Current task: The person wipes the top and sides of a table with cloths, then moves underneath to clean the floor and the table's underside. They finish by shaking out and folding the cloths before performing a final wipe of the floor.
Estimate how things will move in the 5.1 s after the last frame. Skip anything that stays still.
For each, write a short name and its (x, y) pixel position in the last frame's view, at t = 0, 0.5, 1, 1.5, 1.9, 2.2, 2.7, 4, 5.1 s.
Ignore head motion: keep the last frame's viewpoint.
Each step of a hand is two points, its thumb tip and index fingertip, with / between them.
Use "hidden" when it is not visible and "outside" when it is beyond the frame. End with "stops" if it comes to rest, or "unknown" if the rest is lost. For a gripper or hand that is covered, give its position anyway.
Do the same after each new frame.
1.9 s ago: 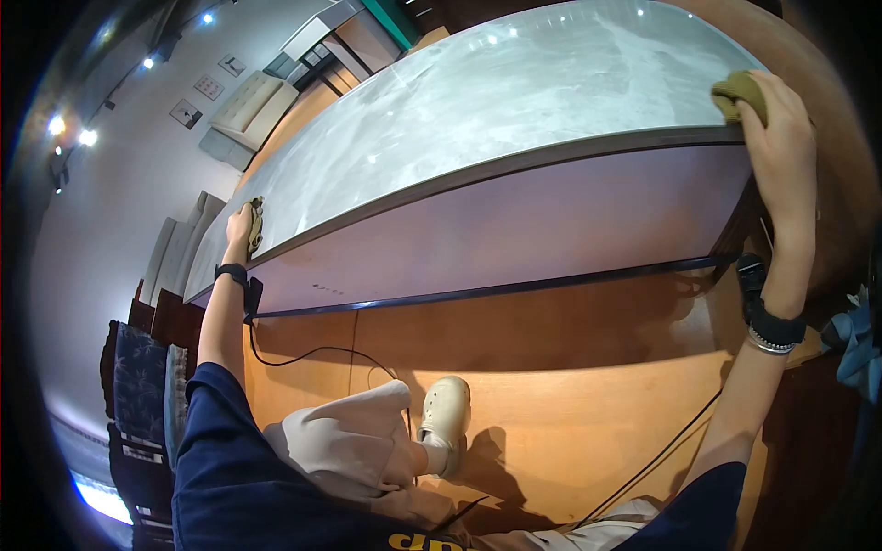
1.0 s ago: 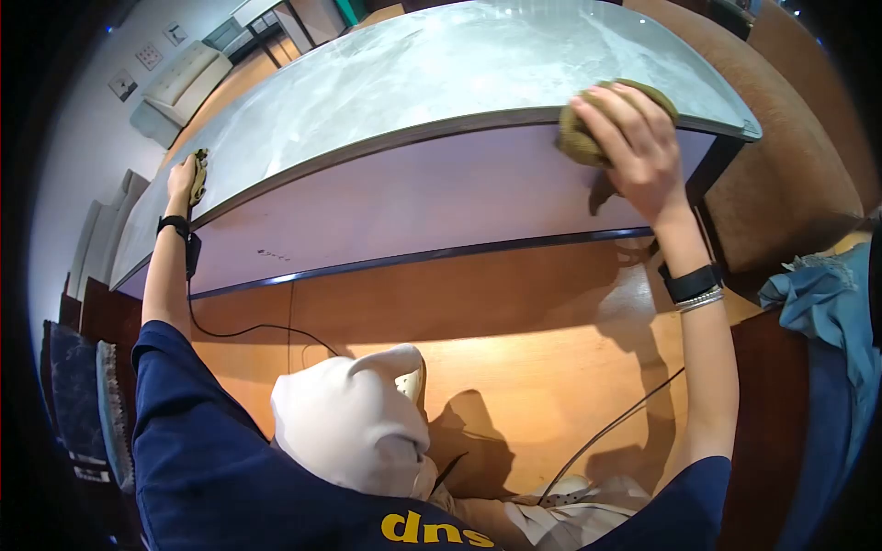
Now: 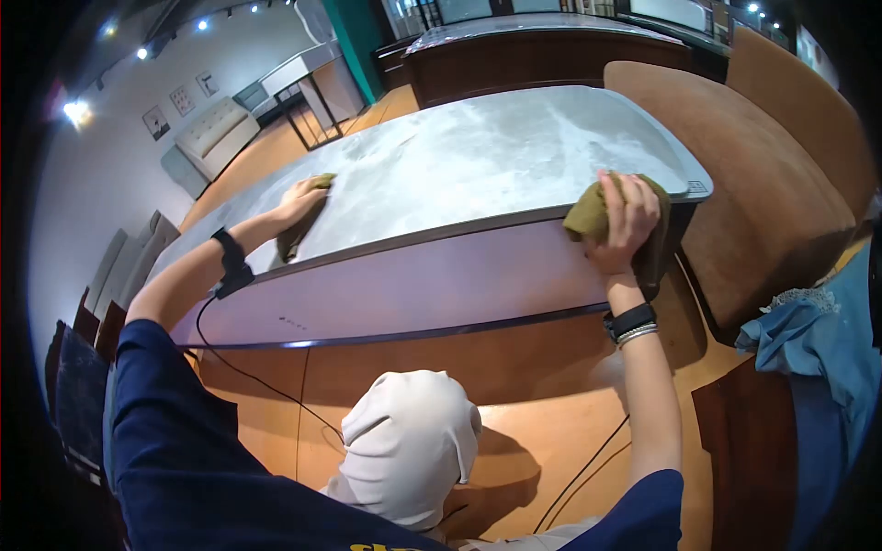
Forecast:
olive green cloth: (303, 216) (536, 201) (398, 161) (215, 289) (213, 279) (212, 273) (220, 267) (219, 271) (340, 340)
olive green cloth: (613, 214) (634, 224) (632, 224) (623, 222) (612, 216) (599, 223) (726, 389) (451, 271) (523, 319)
left hand: (326, 192)/(326, 181) (595, 176)/(599, 153) (420, 141)/(420, 131) (210, 268)/(206, 264) (208, 257)/(208, 256) (205, 254)/(205, 256) (210, 251)/(210, 248) (206, 268)/(215, 256) (344, 360)/(352, 351)
right hand: (582, 215)/(603, 175) (600, 206)/(607, 177) (609, 219)/(607, 187) (603, 213)/(602, 185) (596, 211)/(602, 186) (610, 214)/(602, 186) (760, 337)/(754, 293) (437, 263)/(445, 250) (528, 333)/(514, 320)

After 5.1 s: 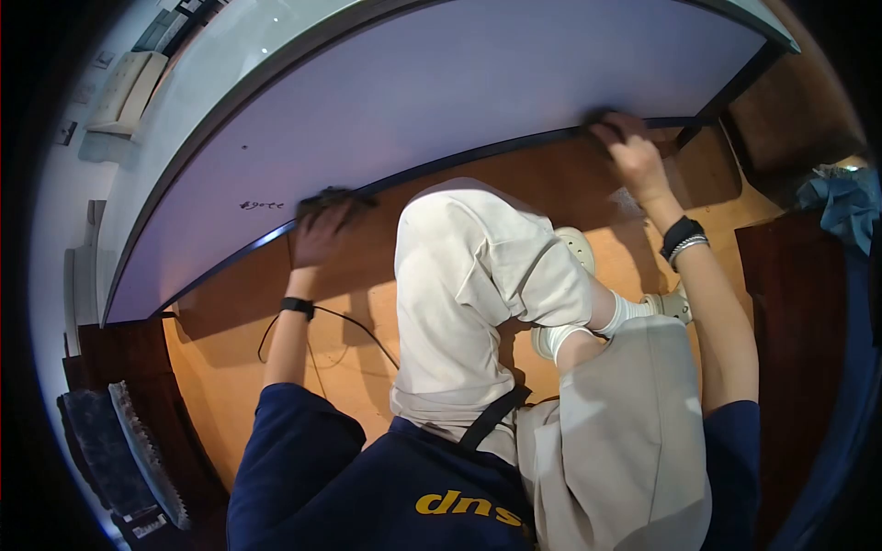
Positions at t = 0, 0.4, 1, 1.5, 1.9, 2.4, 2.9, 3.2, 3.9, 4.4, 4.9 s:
olive green cloth: (332, 205) (304, 223) (320, 225) (317, 221) (322, 220) (333, 216) (450, 211) (601, 242) (702, 235) (694, 231) (689, 245)
olive green cloth: (606, 127) (418, 161) (649, 145) (723, 138) (691, 156) (620, 167) (655, 175) (640, 173) (738, 173) (733, 170) (708, 167)
left hand: (345, 230)/(352, 215) (319, 244)/(325, 225) (331, 231)/(340, 222) (335, 227)/(337, 218) (340, 226)/(339, 219) (338, 224)/(340, 213) (392, 178)/(414, 156) (560, 214)/(596, 186) (632, 268)/(631, 230) (628, 265)/(620, 232) (660, 233)/(656, 189)
right hand: (613, 145)/(597, 128) (436, 179)/(409, 178) (660, 167)/(642, 146) (744, 132)/(744, 125) (705, 135)/(714, 132) (641, 139)/(637, 132) (719, 161)/(692, 141) (662, 201)/(647, 170) (767, 212)/(760, 193) (757, 207)/(753, 191) (729, 203)/(725, 183)

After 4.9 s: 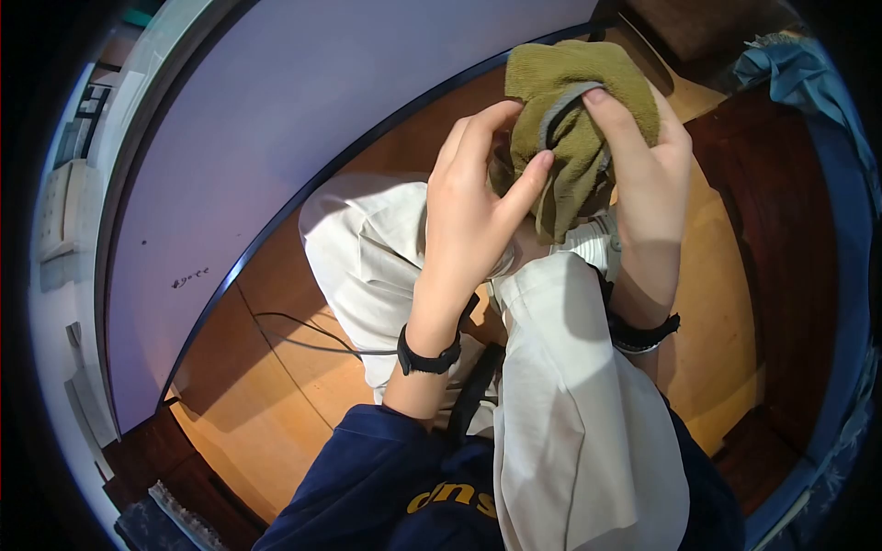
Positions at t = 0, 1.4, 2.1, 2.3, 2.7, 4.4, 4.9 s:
olive green cloth: (568, 158) (484, 158) (458, 162) (479, 150) (552, 141) outside outside
olive green cloth: (586, 63) (592, 155) stops
left hand: (533, 157)/(508, 111) (512, 216)/(503, 107) (453, 147)/(483, 96) (457, 130)/(497, 77) (290, 74)/outside unknown
right hand: (593, 89)/(585, 68) (518, 149)/(495, 140) (502, 230)/(487, 208) (523, 190)/(517, 179) (762, 98)/(727, 89) unknown

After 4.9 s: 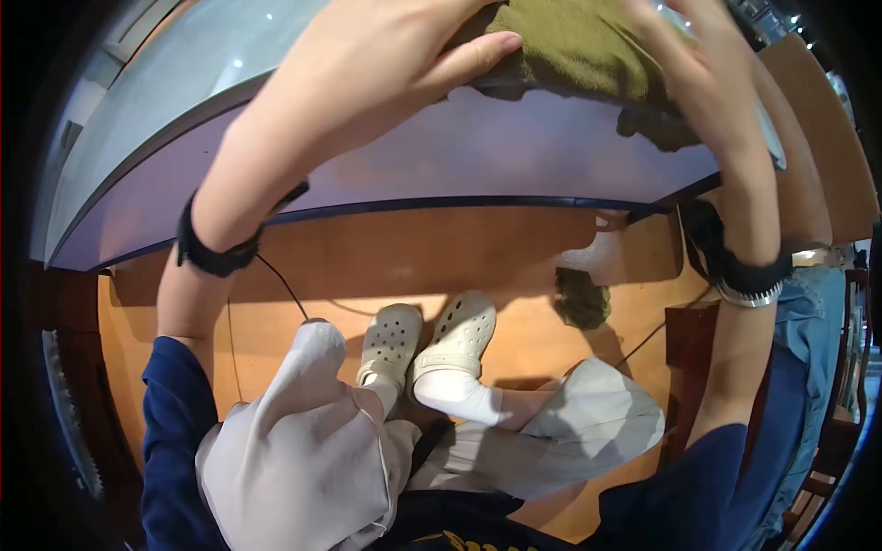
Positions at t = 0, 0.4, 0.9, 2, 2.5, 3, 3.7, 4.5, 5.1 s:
olive green cloth: (579, 52) (523, 87) (743, 96) (458, 202) (476, 211) (373, 214) (453, 226) (466, 227) (497, 249)
left hand: (508, 44)/outside (428, 141)/(480, 46) (427, 328)/(434, 289) (397, 261)/(402, 231) (416, 290)/(428, 274) (393, 291)/(402, 278) (377, 315)/(374, 312) unknown
right hand: (647, 5)/outside (551, 46)/(558, 1) (778, 131)/(770, 116) (459, 220)/(444, 195) (480, 236)/(462, 217) (380, 246)/(362, 223) (480, 240)/(462, 219) (477, 246)/(469, 232) (514, 265)/(521, 230)

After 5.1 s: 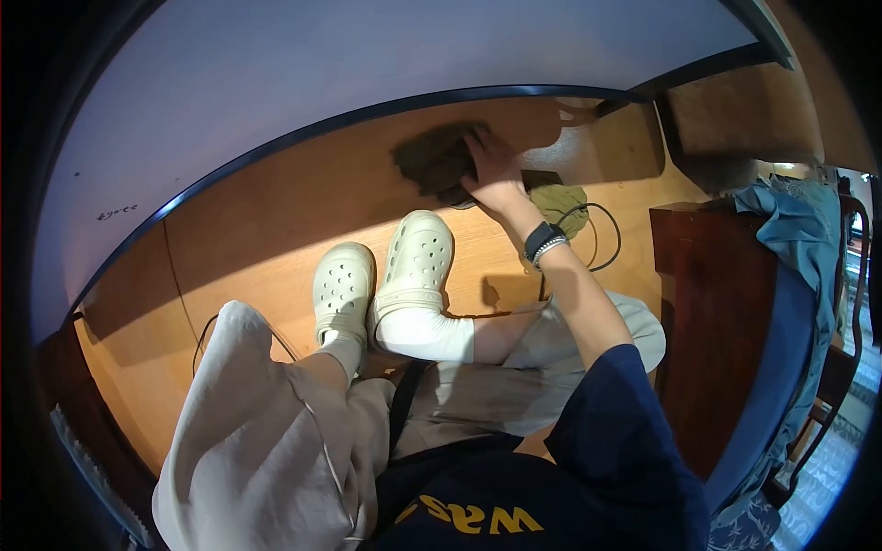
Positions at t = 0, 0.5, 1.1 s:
olive green cloth: (441, 160) (546, 137) (414, 175)
right hand: (464, 175)/(467, 133) (538, 129)/(555, 111) (437, 188)/(436, 158)

